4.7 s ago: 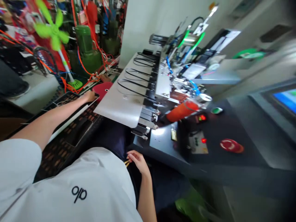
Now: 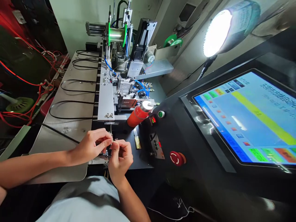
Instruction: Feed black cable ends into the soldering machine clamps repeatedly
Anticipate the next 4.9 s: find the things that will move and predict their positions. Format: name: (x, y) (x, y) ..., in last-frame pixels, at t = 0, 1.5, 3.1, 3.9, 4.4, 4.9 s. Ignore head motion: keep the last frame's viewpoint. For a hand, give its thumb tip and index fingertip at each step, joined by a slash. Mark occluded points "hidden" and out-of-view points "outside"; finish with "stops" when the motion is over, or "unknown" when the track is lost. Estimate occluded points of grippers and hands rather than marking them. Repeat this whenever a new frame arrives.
black cable: (58, 131) (55, 130) (56, 124) hidden hidden (43, 121)
left hand: (113, 141)/(111, 147) (110, 134)/(104, 140) (102, 136)/(100, 137) unknown
right hand: (115, 143)/(112, 146) (113, 132)/(115, 140) (125, 139)/(119, 133) (139, 154)/(135, 149) unknown

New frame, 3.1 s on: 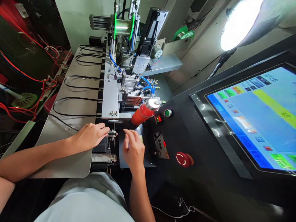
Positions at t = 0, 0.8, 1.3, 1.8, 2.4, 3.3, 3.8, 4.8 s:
black cable: (60, 120) hidden hidden (52, 116) (46, 124) (48, 127) (47, 127) (42, 122)
right hand: (129, 137)/(123, 131) (145, 154)/(140, 148) unknown

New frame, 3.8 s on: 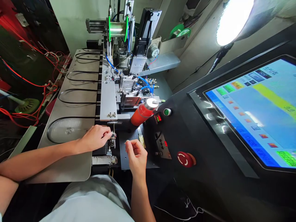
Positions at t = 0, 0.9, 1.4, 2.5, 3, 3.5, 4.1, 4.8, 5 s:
black cable: (47, 131) (41, 127) (43, 130) (52, 112) stops
black cable: hidden hidden hidden hidden hidden hidden (49, 143) (40, 151) (47, 142)
left hand: (112, 133)/(108, 139) (108, 135)/(113, 136) (103, 135)/(104, 134) (35, 100)/(43, 100) (44, 129)/(40, 128) (27, 105)/(34, 106) (116, 143)/(113, 147) (115, 137)/(112, 144) (111, 132)/(109, 139)
right hand: (127, 140)/(126, 148) (117, 131)/(118, 139) (123, 138)/(117, 135) unknown

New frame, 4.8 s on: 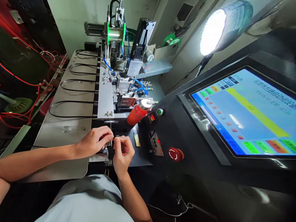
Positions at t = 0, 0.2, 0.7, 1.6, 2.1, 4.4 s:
black cable: (39, 147) (45, 139) (45, 139) (46, 135) (45, 133) (55, 121)
left hand: (113, 135)/(110, 141) (108, 131)/(107, 137) (108, 132)/(106, 137) (106, 134)/(111, 135) (103, 134)/(101, 134) (110, 132)/(111, 131)
right hand: (118, 138)/(116, 144) (126, 136)/(122, 139) (121, 135)/(119, 141) (115, 130)/(115, 138) (120, 137)/(114, 134) (123, 156)/(118, 149)

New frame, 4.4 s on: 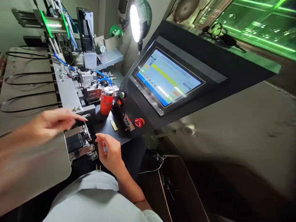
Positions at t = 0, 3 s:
black cable: (6, 134) outside
left hand: (80, 125)/(83, 125) (55, 123)/(60, 126)
right hand: (100, 141)/(94, 138) (131, 149)/(133, 149)

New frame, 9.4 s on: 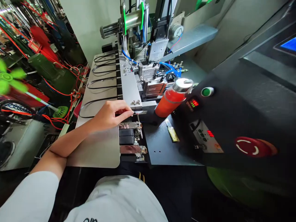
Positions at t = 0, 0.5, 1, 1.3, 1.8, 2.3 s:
black cable: (80, 112) (78, 112) (89, 108) stops
left hand: (132, 114)/(129, 118) (131, 114)/(129, 119) (139, 126)/(136, 133) (139, 124)/(134, 132) stops

